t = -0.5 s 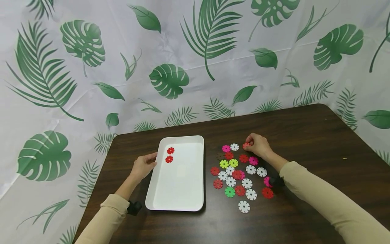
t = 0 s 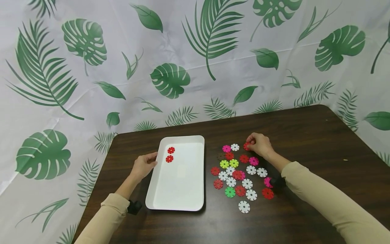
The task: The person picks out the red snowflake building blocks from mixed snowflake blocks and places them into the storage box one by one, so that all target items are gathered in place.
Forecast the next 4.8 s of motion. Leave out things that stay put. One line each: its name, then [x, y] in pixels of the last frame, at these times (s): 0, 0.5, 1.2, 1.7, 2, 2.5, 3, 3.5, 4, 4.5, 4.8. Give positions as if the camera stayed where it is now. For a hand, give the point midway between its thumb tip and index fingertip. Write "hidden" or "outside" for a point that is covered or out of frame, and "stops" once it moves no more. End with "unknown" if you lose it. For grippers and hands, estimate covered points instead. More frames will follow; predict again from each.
red snowflake block: [247, 146] [245, 144] [216, 142] [188, 149] [178, 155] [170, 161] [168, 166] stops
right hand: [249, 144] [248, 142] [218, 139] [190, 148] [180, 153] [174, 159] [170, 164] stops

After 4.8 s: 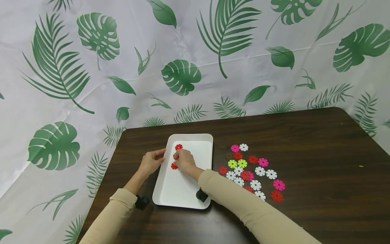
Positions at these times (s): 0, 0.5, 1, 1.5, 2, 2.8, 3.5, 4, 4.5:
right hand: [177, 161] [178, 158] [183, 153] [199, 146] [221, 146] [252, 149] [253, 158] stops

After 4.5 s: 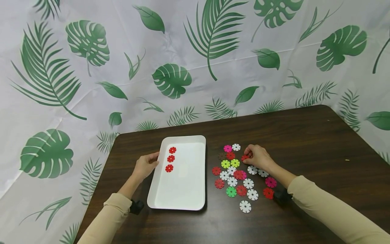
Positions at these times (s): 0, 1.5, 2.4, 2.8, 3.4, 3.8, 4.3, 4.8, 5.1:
red snowflake block: [245, 159] [246, 158] [242, 156] [232, 154] [199, 157] [181, 165] [168, 170] [166, 177] [167, 179]
right hand: [246, 158] [247, 156] [243, 153] [234, 151] [201, 155] [183, 162] [170, 168] [168, 174] [168, 175]

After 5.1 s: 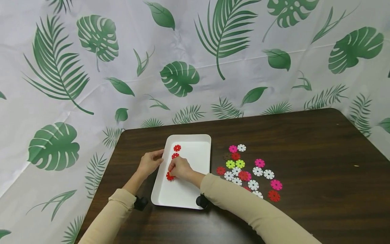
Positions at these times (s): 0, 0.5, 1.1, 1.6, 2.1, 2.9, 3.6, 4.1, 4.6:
right hand: [173, 173] [172, 174] [173, 172] [178, 164] [204, 155] [235, 156] [245, 159] [254, 164] [265, 172]

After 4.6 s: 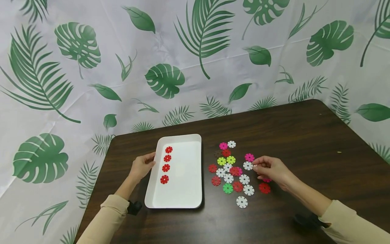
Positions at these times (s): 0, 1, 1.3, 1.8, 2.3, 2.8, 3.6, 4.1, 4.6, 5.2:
red snowflake block: [264, 188] [264, 188] [265, 188] [264, 188] [264, 187] [263, 188] [255, 183] [234, 173] [214, 169] [200, 168]
right hand: [254, 165] [265, 181] [264, 184] [263, 187] [264, 188] [265, 186] [255, 180] [235, 171] [216, 167] [201, 166]

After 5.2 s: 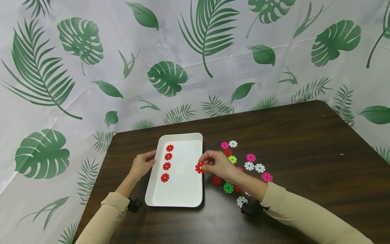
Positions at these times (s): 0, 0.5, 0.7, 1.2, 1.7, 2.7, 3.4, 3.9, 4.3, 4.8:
red snowflake block: [200, 167] [187, 171] [182, 175] [170, 184] [165, 189] [162, 191] stops
right hand: [202, 166] [188, 169] [183, 172] [172, 182] [168, 186] [165, 188] [165, 188] [165, 186] [166, 184] [170, 178]

